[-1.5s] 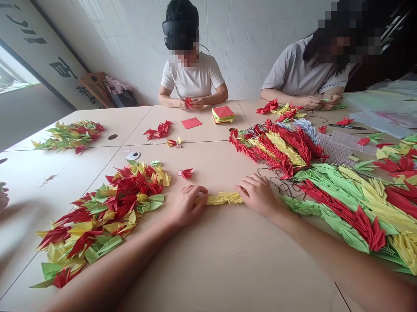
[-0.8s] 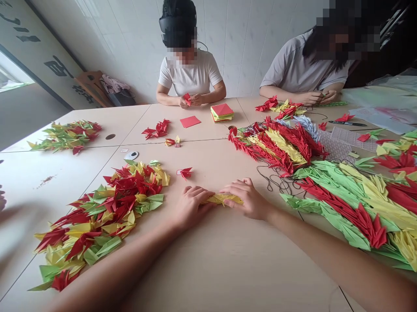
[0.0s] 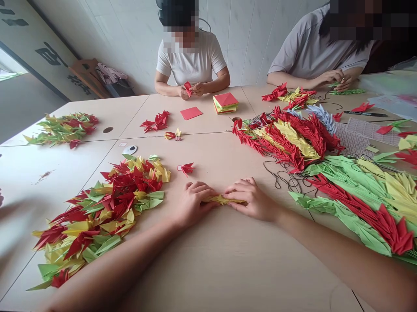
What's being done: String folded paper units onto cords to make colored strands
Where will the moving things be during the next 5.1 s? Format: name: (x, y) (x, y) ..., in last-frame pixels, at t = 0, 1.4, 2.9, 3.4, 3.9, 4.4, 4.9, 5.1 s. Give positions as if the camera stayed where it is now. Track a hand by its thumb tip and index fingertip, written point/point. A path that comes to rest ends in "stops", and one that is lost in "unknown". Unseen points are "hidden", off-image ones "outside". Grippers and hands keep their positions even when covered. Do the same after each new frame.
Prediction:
left hand: (219, 203)/(219, 196) (229, 232)/(219, 196) (230, 230)/(219, 196) (229, 229)/(218, 196) (229, 230)/(219, 196) (232, 238)/(220, 196) stops
right hand: (229, 201)/(223, 200) (226, 220)/(226, 194) stops

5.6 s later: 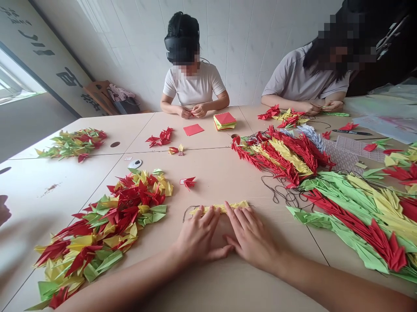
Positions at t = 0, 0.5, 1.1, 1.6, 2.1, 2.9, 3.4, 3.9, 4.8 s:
yellow folded paper strand on cord: (220, 208) (219, 208) (220, 208) (221, 208) (221, 208) (238, 202) (251, 189) (242, 197) (230, 204)
left hand: (231, 248)/(220, 211) (231, 248)/(221, 209) (230, 247)/(221, 211) (229, 242)/(223, 206) (190, 208)/(193, 194) (211, 213)/(204, 190) (215, 217)/(215, 221) (197, 202)/(191, 216) (199, 204)/(191, 217)
right hand: (225, 232)/(224, 205) (226, 231)/(225, 205) (226, 232)/(223, 210) (228, 231)/(225, 207) (233, 217)/(231, 194) (248, 206)/(238, 198) (261, 195)/(255, 183) (253, 200)/(247, 194) (253, 198)/(243, 195)

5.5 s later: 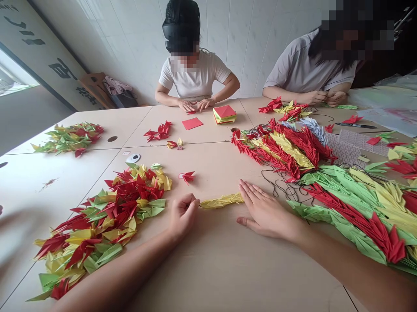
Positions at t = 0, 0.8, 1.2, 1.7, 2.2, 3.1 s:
yellow folded paper strand on cord: (223, 201) (224, 205) (237, 202) (231, 212) (238, 203) (251, 195)
left hand: (198, 200)/(190, 213) (213, 217)/(210, 225) (219, 241)/(219, 252) (208, 224)/(200, 236) (205, 221)/(196, 231) (221, 233)/(229, 231)
right hand: (238, 218)/(241, 184) (230, 218)/(216, 199) (219, 232)/(210, 224) (227, 227)/(217, 206) (255, 189)/(245, 187) (227, 235)/(228, 232)

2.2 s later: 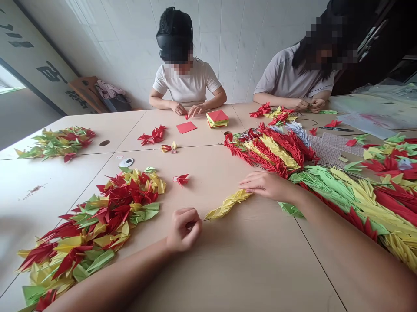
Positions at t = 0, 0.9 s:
yellow folded paper strand on cord: (230, 203) (242, 195)
left hand: (199, 221)/(190, 232) (214, 233)/(221, 230)
right hand: (246, 190)/(237, 188) (220, 234)/(221, 232)

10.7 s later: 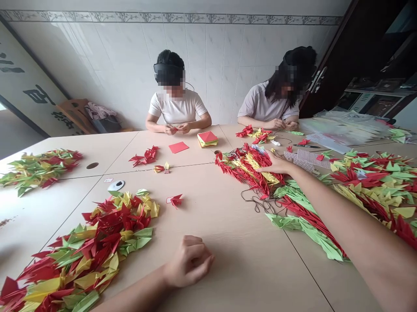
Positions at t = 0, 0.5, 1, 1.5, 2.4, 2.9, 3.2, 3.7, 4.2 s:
bundle of red, yellow and pale blue paper strands: (253, 166) (251, 166) (259, 167) (261, 168) (260, 169) (257, 168) (256, 170) (260, 166) (266, 159)
right hand: (256, 169)/(264, 149) (254, 170)/(261, 150) (270, 159)/(277, 147) (270, 158)/(279, 147) (244, 172)/(256, 157) (248, 175)/(255, 159) (250, 177)/(253, 163) unknown

